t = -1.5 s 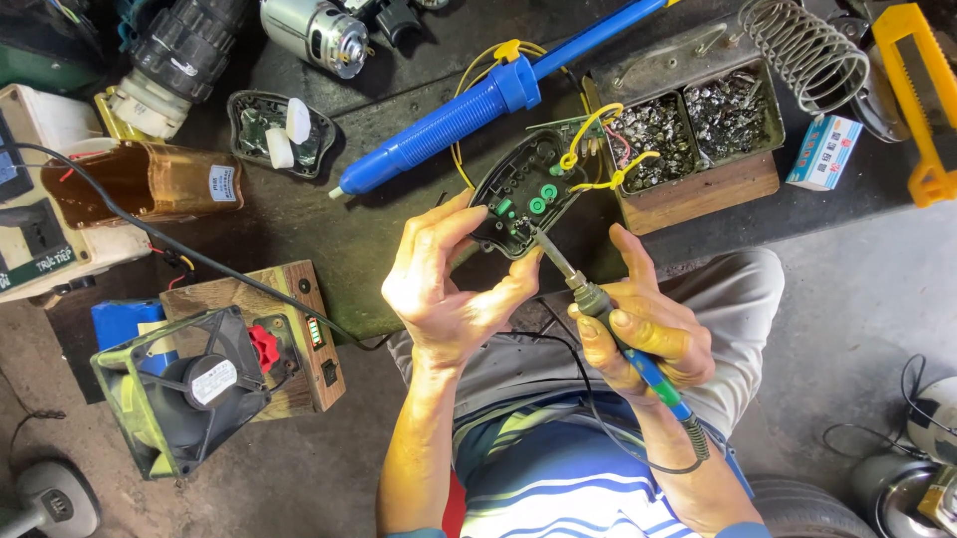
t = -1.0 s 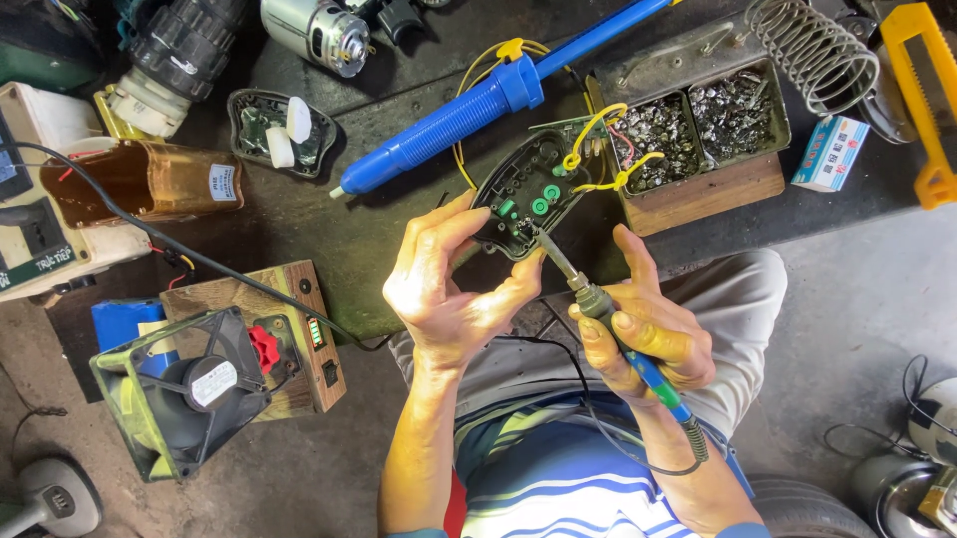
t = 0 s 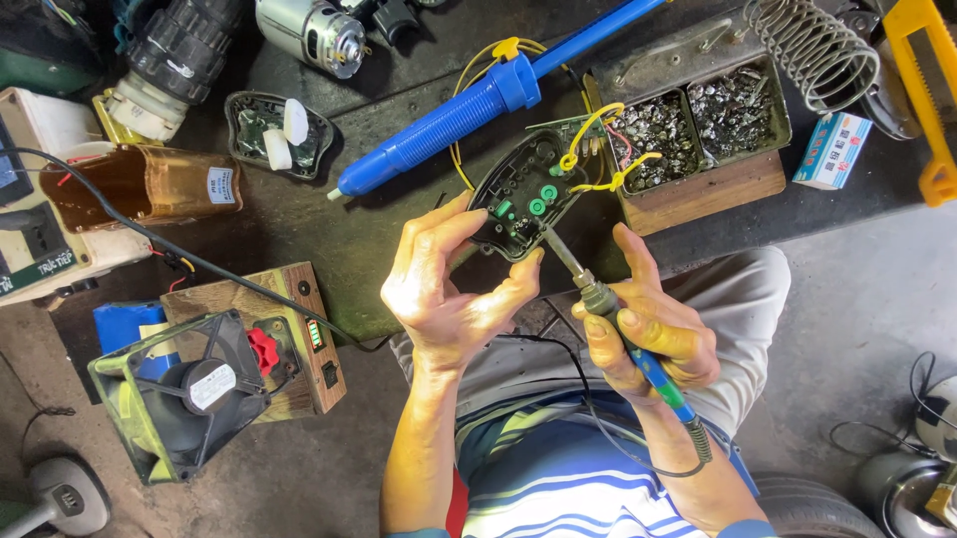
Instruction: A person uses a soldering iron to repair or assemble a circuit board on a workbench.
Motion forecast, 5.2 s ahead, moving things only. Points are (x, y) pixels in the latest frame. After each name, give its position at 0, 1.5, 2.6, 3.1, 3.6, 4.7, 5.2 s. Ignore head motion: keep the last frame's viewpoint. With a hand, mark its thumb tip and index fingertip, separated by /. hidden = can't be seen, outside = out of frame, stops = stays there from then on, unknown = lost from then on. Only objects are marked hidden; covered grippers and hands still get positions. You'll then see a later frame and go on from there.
blue-handled soldering iron: (627, 335) (619, 338) outside outside outside (585, 467) (627, 411)
black plastic housing with circuit board and yellow wires: (526, 194) (525, 193) (559, 204) stops
small can of brass wool tip cleaner: hidden hidden hidden outside hidden (461, 367) (455, 365)
left hand: (535, 241)/(479, 218) (539, 239)/(482, 218) (698, 195)/(665, 155) outside unknown
right hand: (586, 316)/(611, 322) (577, 320)/(602, 326) outside outside outside (497, 470)/(535, 441) (549, 393)/(570, 393)

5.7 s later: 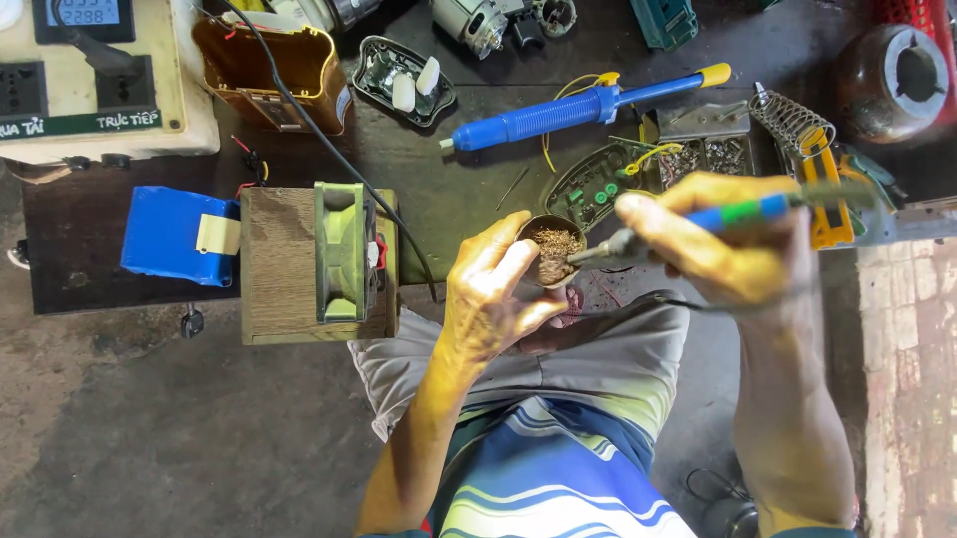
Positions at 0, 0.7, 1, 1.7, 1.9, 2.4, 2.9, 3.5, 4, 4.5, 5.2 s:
blue-handled soldering iron: (685, 226) (685, 257) (720, 223) (737, 250) (716, 246) (693, 285) (851, 241) (788, 242) (796, 234) (804, 238) (807, 280)
small can of brass wool tip cleaner: (550, 251) (552, 253) (549, 252) (555, 250) (554, 250) (567, 242) (590, 242) (598, 244) (592, 243) (594, 242) (604, 243)
left hand: (568, 289)/(536, 252) (565, 284)/(539, 248) (569, 285)/(537, 248) (581, 287)/(539, 250) (579, 287)/(538, 247) (577, 277)/(541, 248) (568, 269)/(550, 242) stops
right hand: (636, 186)/(644, 217) (629, 234)/(638, 260) (659, 187)/(665, 217) (742, 199)/(702, 241) (719, 196)/(684, 229) (647, 275)/(648, 251) (794, 219)/(814, 207) (746, 233)/(745, 214) (752, 225)/(761, 210) (764, 214)/(775, 215) (787, 283)/(795, 266)

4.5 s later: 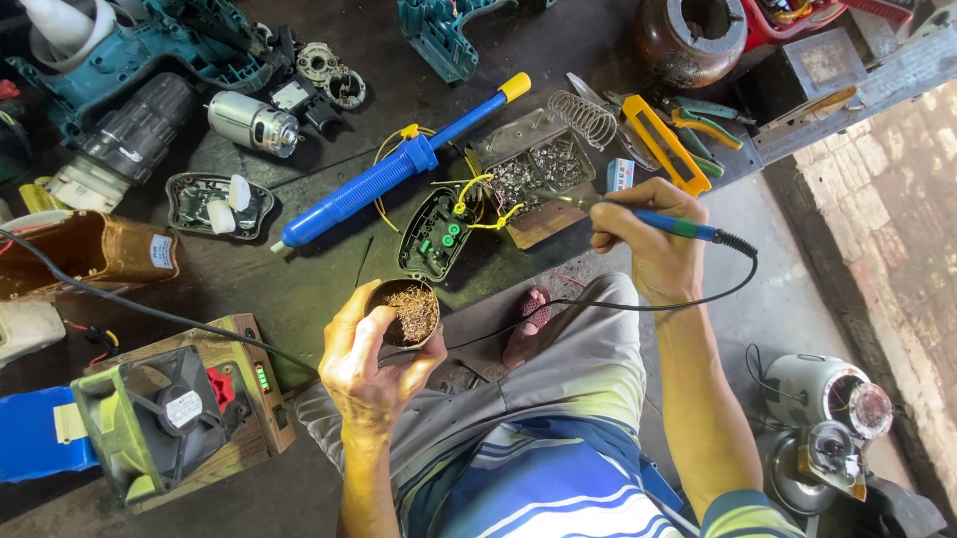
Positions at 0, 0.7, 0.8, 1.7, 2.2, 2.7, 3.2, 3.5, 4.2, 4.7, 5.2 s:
blue-handled soldering iron: (640, 215) (650, 258) (644, 271) (483, 352) (469, 301) (476, 268) (469, 322) (457, 278) (484, 306) (571, 261) (506, 289)
left hand: (436, 326)/(396, 314) (431, 325)/(394, 312) (430, 323)/(396, 310) (419, 350)/(393, 316) (419, 336)/(391, 321) (419, 334)/(390, 321) (422, 334)/(389, 321) (422, 337)/(390, 321) (423, 334)/(390, 320) (445, 344)/(401, 320) (444, 332)/(402, 319)
right hand: (596, 206)/(610, 201) (635, 266)/(634, 249) (631, 279)/(626, 264) (444, 370)/(430, 350) (425, 322)/(432, 313) (428, 272)/(442, 272) (436, 341)/(439, 327) (413, 292)/(433, 296) (442, 315)/(460, 311) (553, 243)/(557, 257) (477, 303)/(479, 287)

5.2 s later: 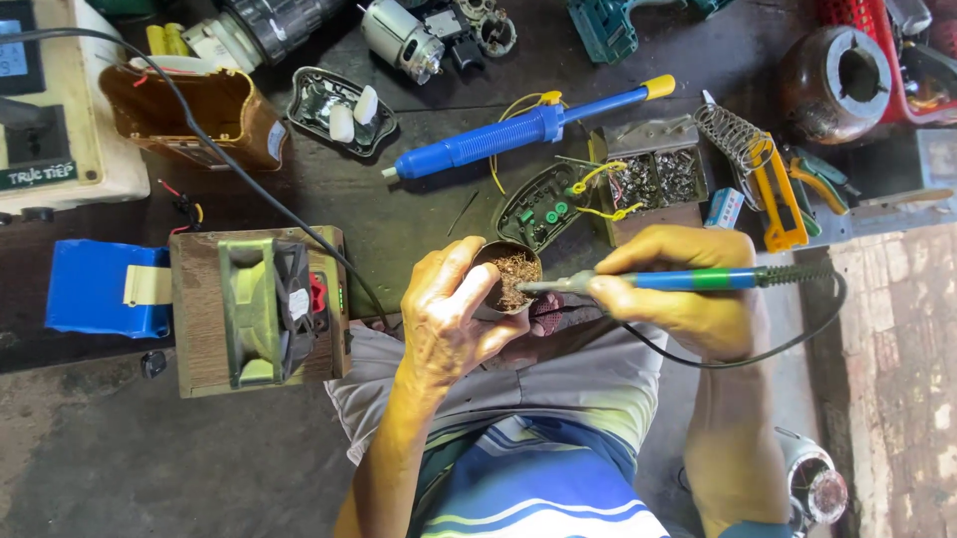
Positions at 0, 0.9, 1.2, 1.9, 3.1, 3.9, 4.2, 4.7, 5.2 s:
blue-handled soldering iron: (636, 281) (755, 233) (764, 234) (782, 233) (776, 231) (780, 230) (772, 237) (792, 237) (763, 283)
right hand: (598, 286)/(605, 271) (706, 214)/(722, 210) (716, 211)/(734, 208) (739, 202)/(746, 215) (725, 206)/(734, 212) (740, 192)/(744, 211) (714, 227)/(733, 209) (755, 203)/(755, 222) (743, 275)/(746, 267)

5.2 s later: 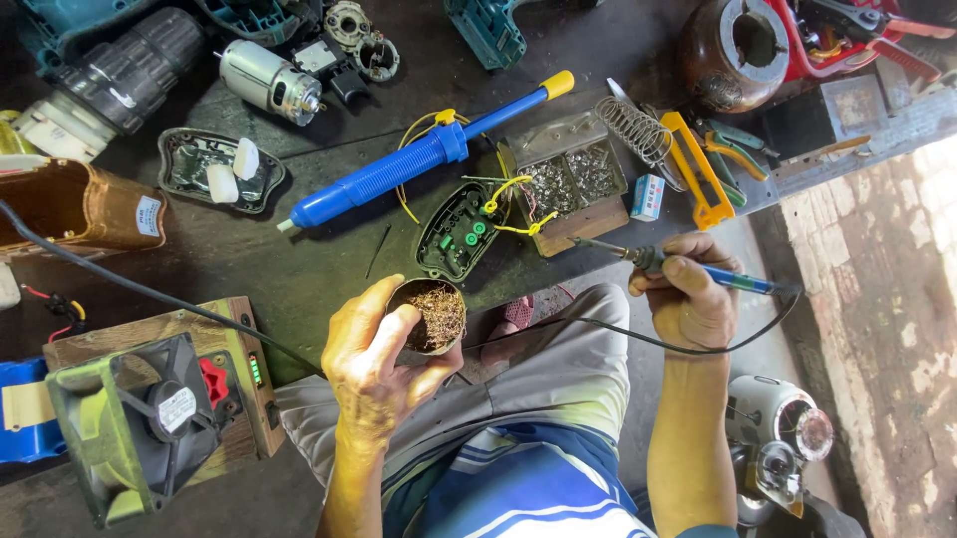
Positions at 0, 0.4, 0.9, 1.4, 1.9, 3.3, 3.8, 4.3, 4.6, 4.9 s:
blue-handled soldering iron: (688, 267) (672, 274) (568, 363) (563, 394) (580, 304) (653, 301) (670, 300) (705, 284) (720, 325) (727, 331)
small can of brass wool tip cleaner: (428, 317) (431, 316) (432, 313) (425, 326) (427, 324) (437, 322) (436, 315) (552, 169) outside outside
left hand: (449, 326)/(419, 307) (455, 328)/(422, 310) (453, 341)/(417, 313) (437, 377)/(414, 326) (443, 377)/(418, 323) (466, 358)/(424, 324) (471, 342)/(431, 320) (589, 209)/(541, 154) (746, 9)/outside (662, 36)/outside
right hand: (668, 263)/(670, 253) (654, 262)/(658, 255) (514, 358)/(534, 332) (496, 391)/(496, 375) (521, 306)/(526, 304) (622, 284)/(640, 311) (654, 278)/(653, 303) (685, 256)/(679, 253) (697, 307)/(703, 302) (713, 330)/(711, 316)

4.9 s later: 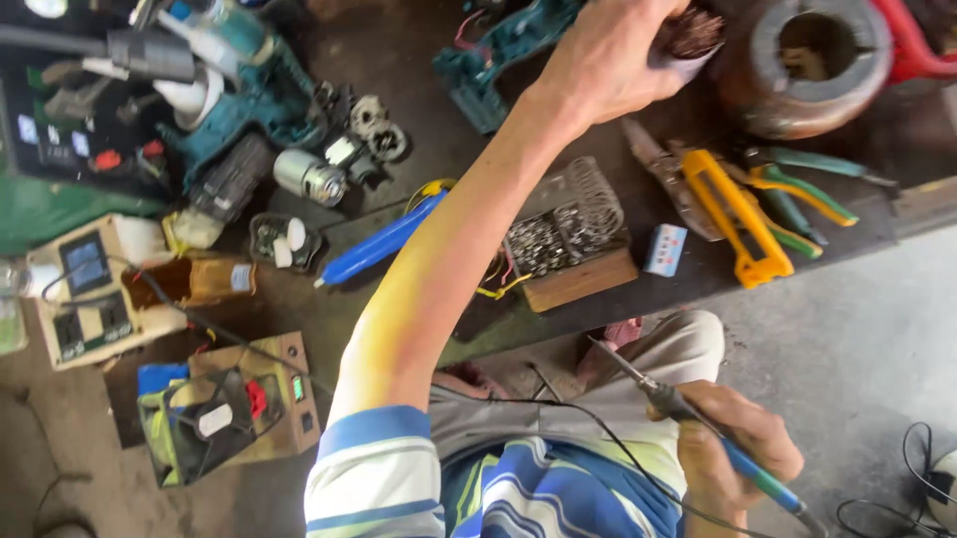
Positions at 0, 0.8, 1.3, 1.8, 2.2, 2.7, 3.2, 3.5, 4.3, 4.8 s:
blue-handled soldering iron: (707, 435) (620, 376) (638, 318) (629, 320) (554, 399) (527, 375) stops
small can of brass wool tip cleaner: (688, 37) (625, 99) (625, 99) (625, 99) (625, 99) (625, 99) hidden hidden hidden hidden
left hand: (666, 77)/(668, 19) (445, 331)/(397, 293) (440, 336)/(396, 291) (439, 343)/(396, 299) (440, 338)/(404, 303) (441, 334)/(395, 300) (445, 332)/(396, 303) stops
right hand: (685, 431)/(696, 411) (605, 359)/(607, 348) (604, 293)/(619, 284) (591, 287)/(614, 285) (540, 386)/(561, 374) (507, 365)/(522, 362) stops

